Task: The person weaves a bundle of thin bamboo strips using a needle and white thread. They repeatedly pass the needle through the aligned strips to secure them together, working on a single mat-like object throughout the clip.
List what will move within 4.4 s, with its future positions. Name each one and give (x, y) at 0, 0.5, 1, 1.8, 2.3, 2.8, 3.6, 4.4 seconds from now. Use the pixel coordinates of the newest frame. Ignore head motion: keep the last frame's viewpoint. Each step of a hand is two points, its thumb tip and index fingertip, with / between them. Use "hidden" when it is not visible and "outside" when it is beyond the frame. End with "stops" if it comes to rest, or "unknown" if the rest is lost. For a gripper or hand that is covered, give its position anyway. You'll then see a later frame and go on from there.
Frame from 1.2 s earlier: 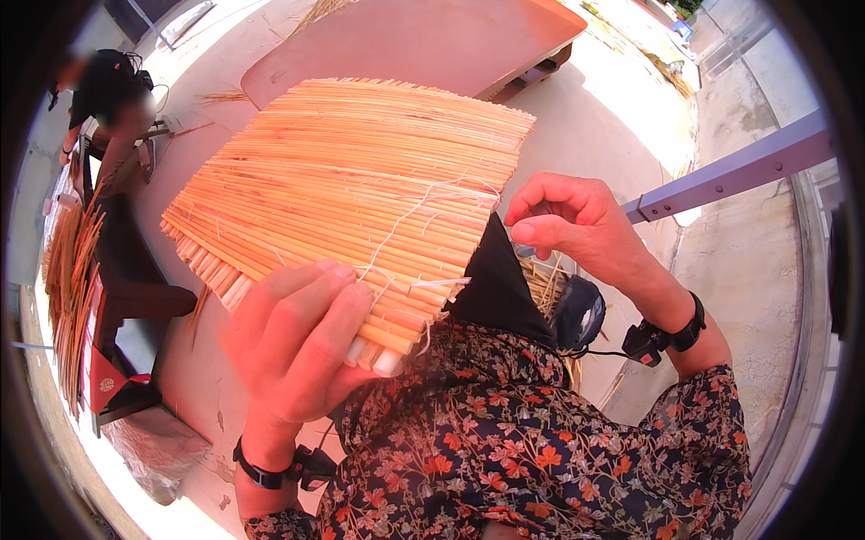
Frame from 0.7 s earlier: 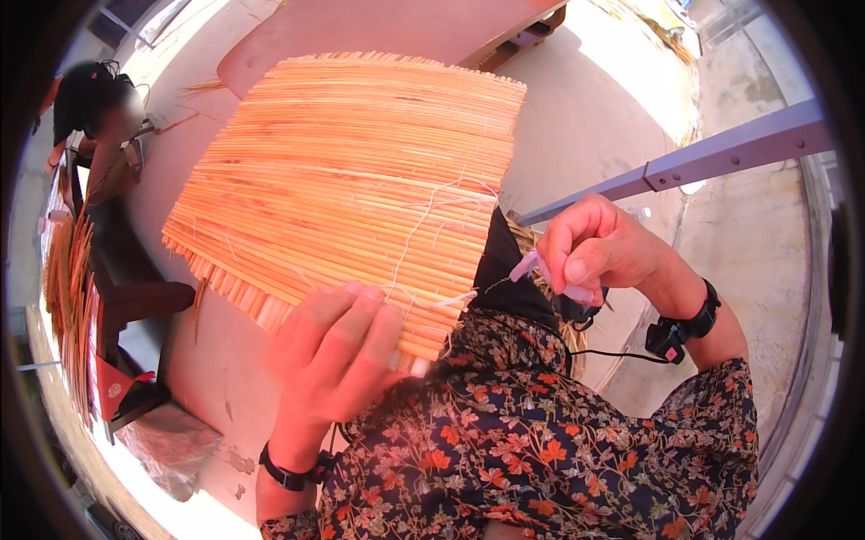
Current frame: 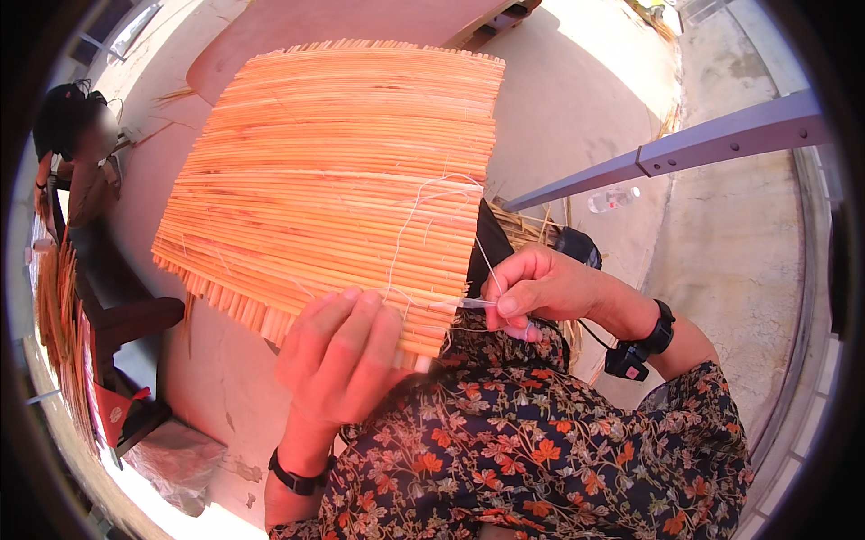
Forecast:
bamboo strip mat: (338, 186) (337, 182) (325, 180) (315, 186) (319, 167) (319, 157) (324, 161) (326, 152)
needle with white thread: (478, 301) (487, 145) (546, 195) (522, 172) hidden hidden hidden (478, 223)
left hand: (414, 350)/(387, 312) (410, 338)/(386, 305) (399, 359)/(375, 319) (408, 357)/(371, 311) (406, 353)/(364, 293) (402, 357)/(346, 286) (411, 344)/(365, 278) (371, 335)/(319, 267)
right hand: (501, 312)/(479, 316) (491, 114)/(495, 135) (592, 133)/(579, 149) (541, 167)/(524, 192) (423, 328)/(390, 269) (405, 328)/(378, 283) (417, 311)/(395, 290) (556, 208)/(537, 212)

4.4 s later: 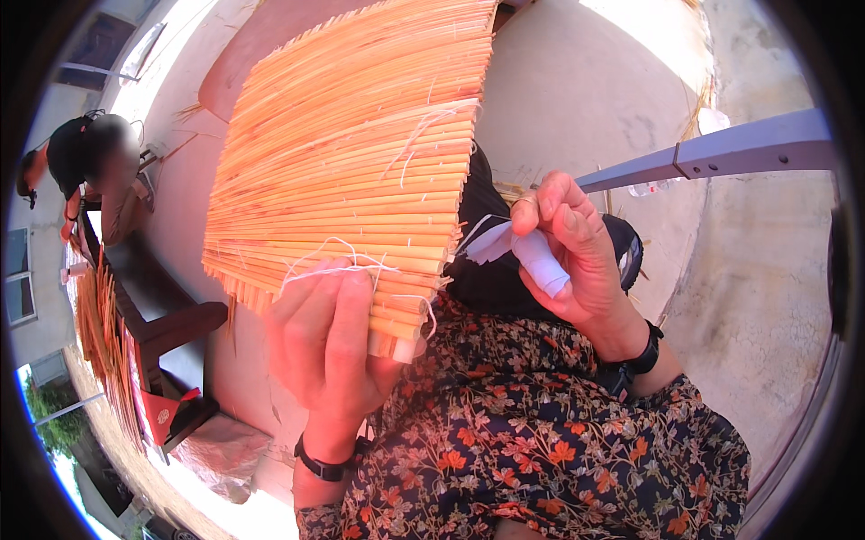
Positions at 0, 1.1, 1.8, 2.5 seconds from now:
bamboo strip mat: (351, 173) (343, 181) (354, 190) (359, 194)
needle with white thread: (497, 221) (518, 239) (568, 280) (491, 267)
left hand: (405, 329)/(356, 273) (409, 323)/(368, 278) (420, 343)/(385, 282) (426, 338)/(401, 283)
right hand: (569, 203)/(551, 208) (552, 219)/(549, 229) (608, 251)/(609, 261) (502, 225)/(496, 241)

